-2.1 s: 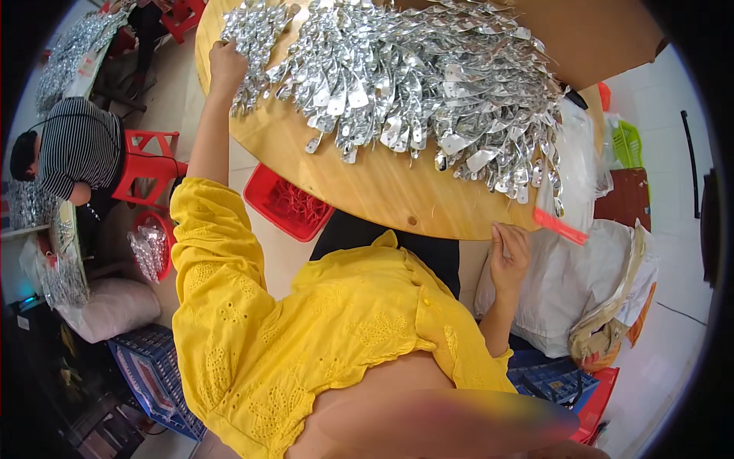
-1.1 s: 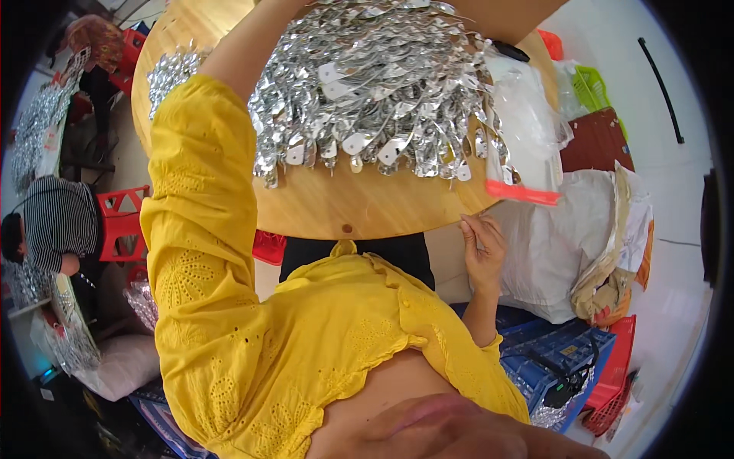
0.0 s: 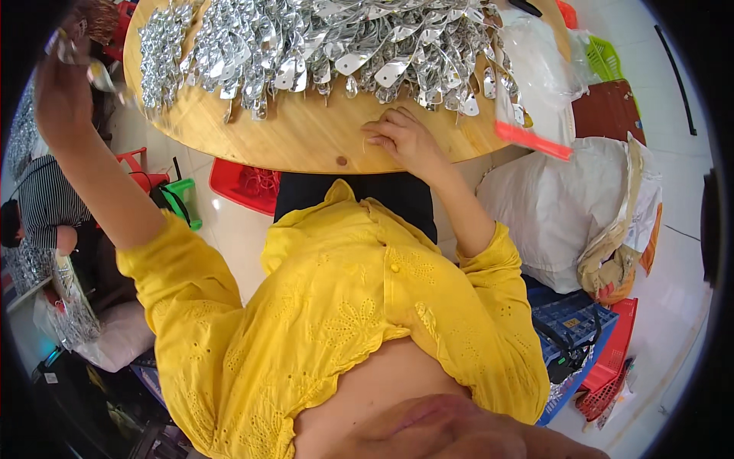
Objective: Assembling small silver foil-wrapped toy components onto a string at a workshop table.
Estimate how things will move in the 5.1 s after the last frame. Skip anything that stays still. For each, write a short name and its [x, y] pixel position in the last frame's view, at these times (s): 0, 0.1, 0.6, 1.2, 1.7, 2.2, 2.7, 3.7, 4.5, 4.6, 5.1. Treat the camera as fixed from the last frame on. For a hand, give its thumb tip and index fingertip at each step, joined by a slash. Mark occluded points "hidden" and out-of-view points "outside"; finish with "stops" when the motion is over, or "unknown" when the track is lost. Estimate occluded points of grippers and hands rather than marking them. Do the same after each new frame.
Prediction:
twisted silver foil strip: [101, 76] [124, 98] [305, 146] [326, 149] [326, 153] [326, 154] [327, 157] [298, 178] [309, 167] [310, 166] [321, 157]
thin pale string: hidden hidden [403, 85] [343, 117] [334, 111] [338, 107] [340, 111] [361, 94] [378, 62] [378, 62] [384, 61]
right hand: [378, 142]/[375, 132] [377, 143]/[378, 135] [409, 91]/[409, 86] [357, 130]/[360, 121] [355, 127]/[359, 118] [347, 133]/[363, 97] [348, 132]/[355, 93] [464, 81]/[458, 80] [395, 71]/[398, 54] [396, 68]/[401, 52] [406, 57]/[411, 51]

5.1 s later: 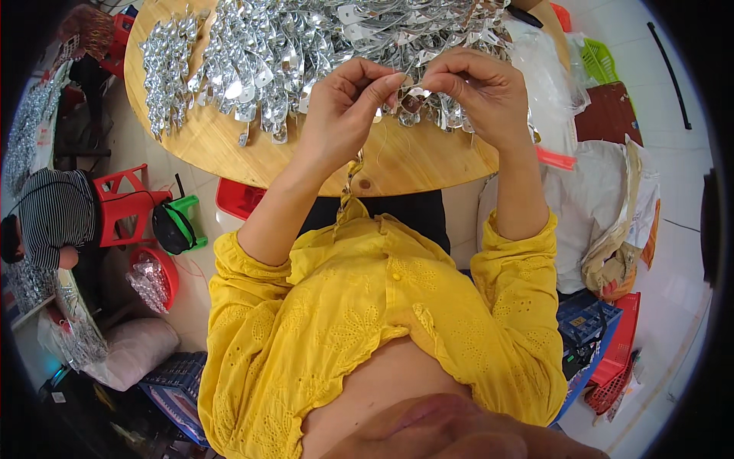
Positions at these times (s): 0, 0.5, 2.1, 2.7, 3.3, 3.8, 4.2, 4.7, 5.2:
twisted silver foil strip: [350, 184] [347, 187] [337, 207] hidden hidden hidden hidden hidden hidden
thin pale string: [411, 87] [413, 75] [399, 114] [394, 143] [388, 141] [389, 134] [401, 145] [401, 149] [409, 137]
left hand: [396, 80]/[400, 80] [407, 78]/[408, 76] [395, 125]/[403, 125] [391, 147]/[390, 165] [376, 133]/[379, 147] [380, 139]/[381, 141] [386, 145]/[390, 152] [394, 157]/[391, 170] [362, 153]/[368, 163]
right hand: [433, 84]/[437, 78] [429, 86]/[435, 71] [420, 132]/[396, 113] [406, 149]/[398, 140] [434, 133]/[425, 123] [405, 157]/[397, 134] [410, 161]/[404, 126] [406, 157]/[400, 142] [456, 131]/[450, 121]

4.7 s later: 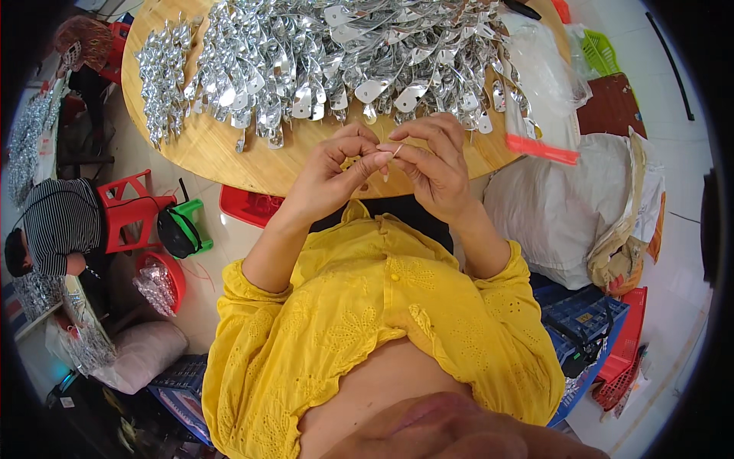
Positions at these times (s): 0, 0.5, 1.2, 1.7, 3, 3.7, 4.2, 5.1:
twisted silver foil strip: hidden hidden [260, 234] [343, 220] [159, 88] hidden hidden hidden
thin pale string: [396, 151] [404, 138] [342, 182] [388, 157] hidden hidden hidden hidden
left hand: [389, 160]/[386, 173] [357, 157]/[363, 166] [227, 193]/[233, 203] [337, 244]/[349, 233] [161, 65]/[146, 70] outside outside [334, 194]/[344, 178]
right hand: [401, 159]/[394, 144] [453, 131]/[446, 120] [412, 170]/[413, 163] [432, 102]/[440, 97] [459, 169]/[459, 161] [475, 189]/[476, 180] [465, 182]/[463, 174] [400, 170]/[398, 155]

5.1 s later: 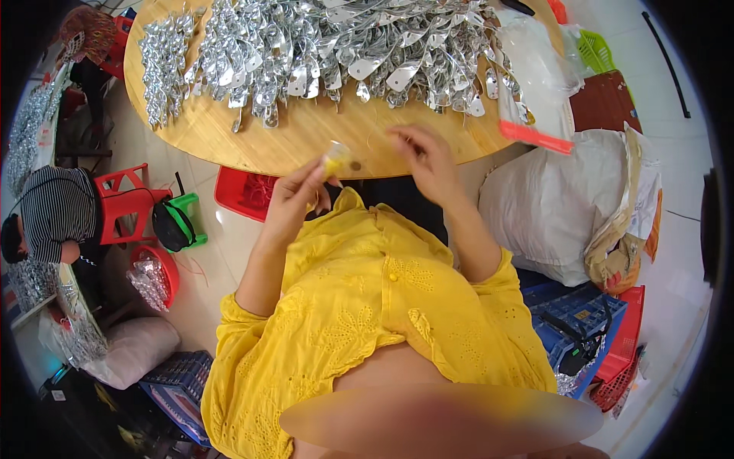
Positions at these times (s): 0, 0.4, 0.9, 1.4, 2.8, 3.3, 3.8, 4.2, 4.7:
twisted silver foil strip: [327, 174] [312, 169] [315, 169] [342, 167] stops
thin pale string: hidden hidden [389, 113] [380, 112] [355, 128] stops
left hand: [326, 175]/[337, 161] [306, 147]/[319, 174] [306, 128]/[331, 131] [339, 120]/[362, 126] [338, 122]/[359, 122] stops
right hand: [392, 153]/[390, 138] [381, 112]/[389, 110] [390, 122]/[393, 119] [388, 125]/[389, 117] [370, 142]/[373, 137] stops

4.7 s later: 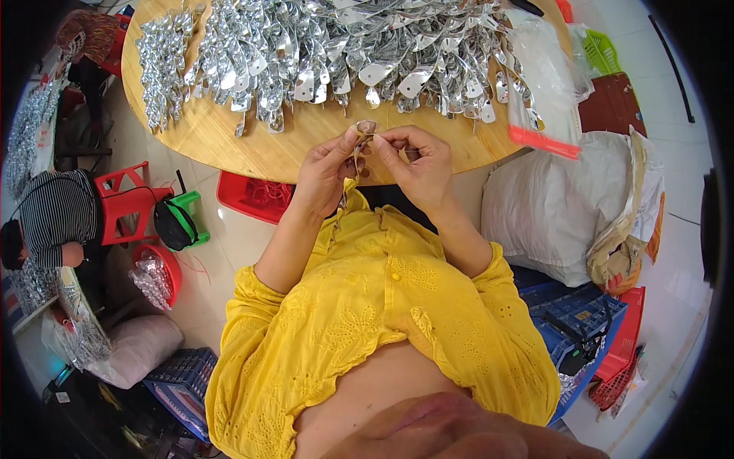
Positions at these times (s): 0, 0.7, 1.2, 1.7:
left hand: [351, 131]/[371, 129] [347, 129]/[367, 127] [348, 131]/[369, 127] [334, 121]/[351, 118]

